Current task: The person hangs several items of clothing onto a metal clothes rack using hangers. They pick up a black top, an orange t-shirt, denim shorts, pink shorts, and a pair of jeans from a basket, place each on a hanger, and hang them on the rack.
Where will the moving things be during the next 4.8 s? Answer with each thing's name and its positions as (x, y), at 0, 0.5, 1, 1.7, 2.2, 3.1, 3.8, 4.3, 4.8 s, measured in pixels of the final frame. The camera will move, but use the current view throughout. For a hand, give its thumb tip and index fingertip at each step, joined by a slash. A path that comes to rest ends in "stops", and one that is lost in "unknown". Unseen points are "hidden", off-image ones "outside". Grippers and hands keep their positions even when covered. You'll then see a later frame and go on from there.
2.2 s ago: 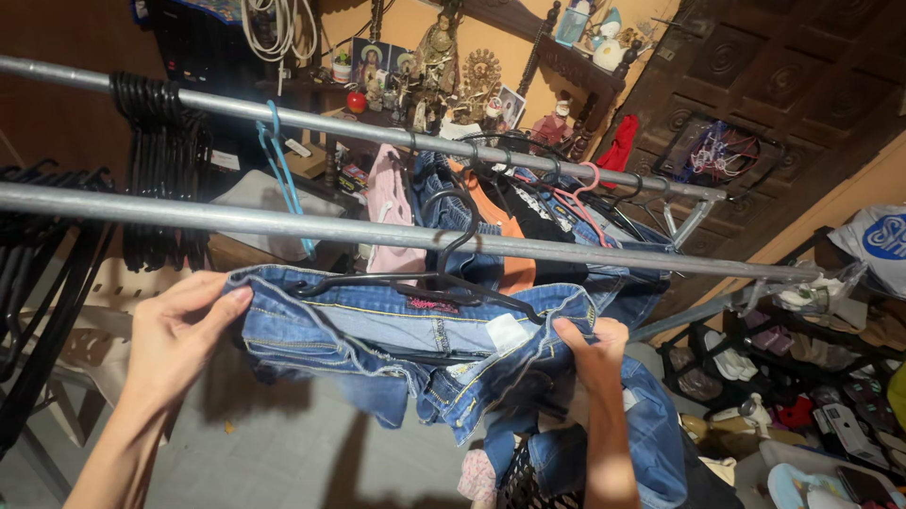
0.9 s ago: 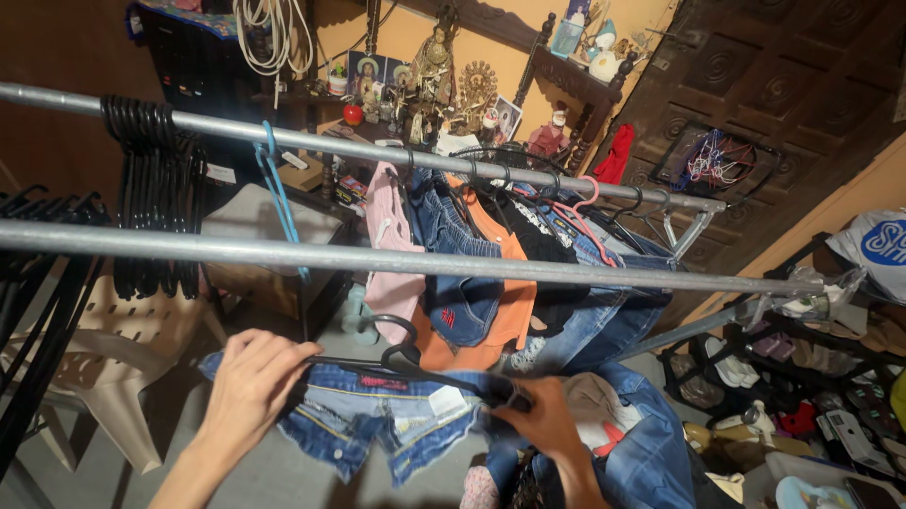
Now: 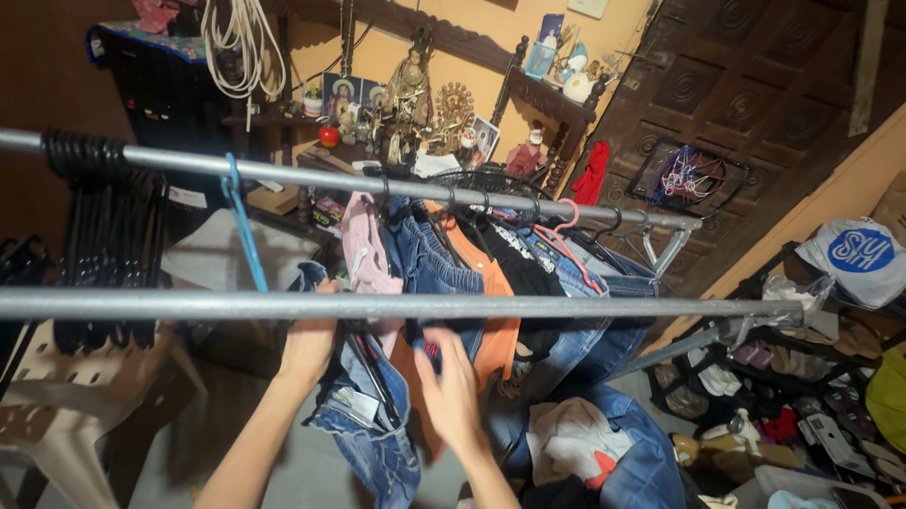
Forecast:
blue denim shorts: (362, 410) (355, 356) (369, 296) (354, 290) (363, 270) (341, 264) (425, 388) stops
black plastic hanger: (358, 346) (345, 272) (345, 224) (343, 221) (344, 214) (338, 210) (345, 214) hidden hidden
left hand: (330, 316)/(334, 288) (317, 266)/(329, 254) (315, 211)/(326, 201) (315, 217)/(333, 206) (354, 229)/(332, 222) (356, 247)/(334, 214) (354, 337)/(348, 311) (412, 456)/(420, 434) outside/(549, 498)
right hand: (420, 356)/(429, 336) (388, 294)/(382, 265) (421, 294)/(409, 267) (412, 293)/(405, 264) (464, 268)/(469, 255) (499, 279)/(487, 264) (476, 406)/(489, 381) outside/(546, 504) outside

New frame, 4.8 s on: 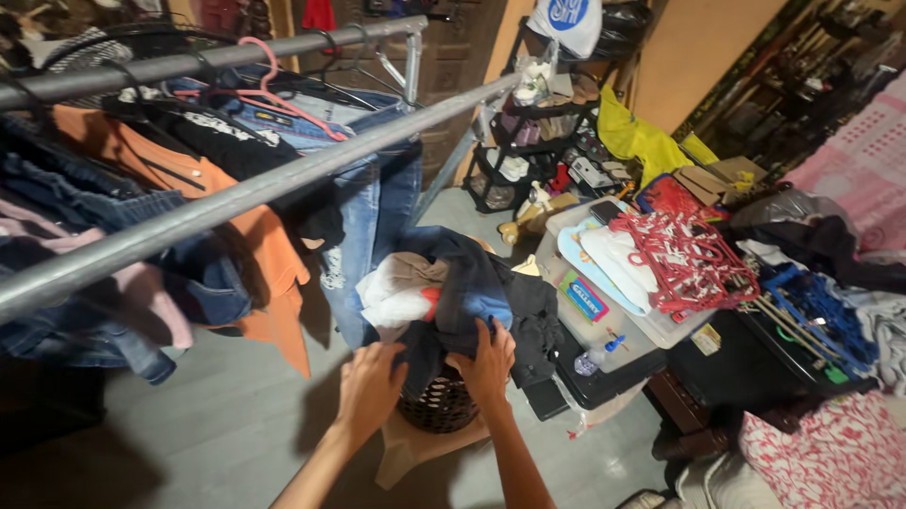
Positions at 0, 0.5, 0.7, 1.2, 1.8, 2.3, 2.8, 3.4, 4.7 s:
black denim shorts: (527, 318) (527, 318) (527, 318) (527, 318) (527, 318) (515, 329) (519, 310) (579, 303) (171, 456)
blue jeans with white lining: (439, 290) (437, 285) (436, 285) (442, 290) (438, 263) (442, 272) (426, 265) (426, 289) (438, 263)
left hand: (402, 367)/(398, 349) (448, 356)/(441, 319) (462, 353)/(462, 298) (432, 259)/(435, 246) (430, 218)/(437, 203) (440, 249)/(448, 227) (424, 270)/(420, 236) (457, 365)/(477, 337) (133, 398)/(148, 331)
right hand: (452, 356)/(478, 320) (481, 332)/(486, 328) (471, 326)/(476, 320) (466, 345)/(476, 317) (479, 333)/(481, 320) (476, 354)/(490, 313) (485, 346)/(487, 326) (644, 297)/(649, 286) (259, 331)/(229, 294)

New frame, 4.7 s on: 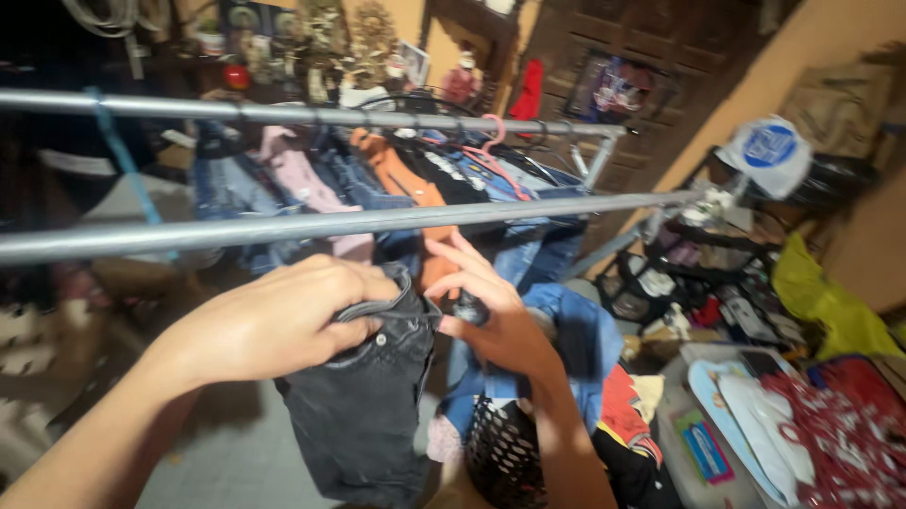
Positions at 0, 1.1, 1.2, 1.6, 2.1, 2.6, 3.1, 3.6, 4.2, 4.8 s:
black denim shorts: (361, 389) (315, 423) (314, 431) (305, 412) (266, 386) (271, 335) (332, 335) (320, 337) (318, 352) (304, 374)
black plastic hanger: hidden hidden hidden hidden hidden hidden hidden (14, 188) (65, 352) (110, 447)
left hand: (373, 336)/(389, 297) (59, 414)/(76, 368) (58, 450)/(76, 415) (47, 482)/(78, 428) (22, 410)/(48, 383) (70, 353)/(86, 352) (61, 236)/(36, 227) (32, 230)/(6, 218) (60, 336)/(73, 334) (186, 473)/(199, 470)
right hand: (440, 328)/(436, 293) (512, 298)/(469, 271) (522, 292)/(480, 277) (503, 298)/(461, 272) (450, 301)/(408, 280) (404, 284)/(354, 250) (387, 274)/(347, 236) (395, 275)/(355, 238) (387, 276)/(350, 238) (378, 293)/(336, 255)

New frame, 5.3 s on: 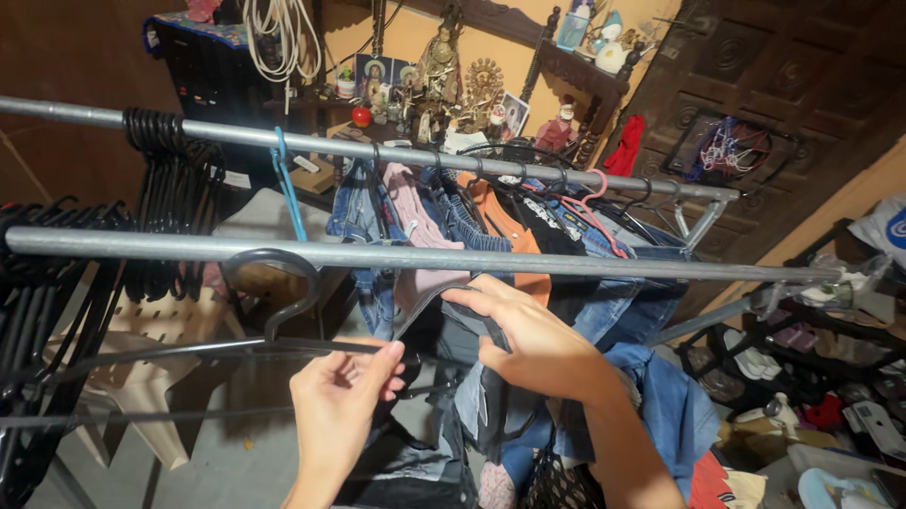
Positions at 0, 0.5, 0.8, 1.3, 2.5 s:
black denim shorts: (439, 389) (421, 408) (445, 400) (465, 352) (405, 357)
black plastic hanger: (266, 348) (326, 331) (359, 283) (475, 247) (434, 295)
left hand: (396, 350)/(396, 347) (449, 323)/(449, 324) (437, 357)/(435, 346) (311, 410)/(323, 391) (275, 332)/(271, 260)
right hand: (485, 345)/(446, 294) (454, 344)/(443, 302) (471, 325)/(464, 309) (562, 296)/(556, 279) (560, 330)/(553, 309)

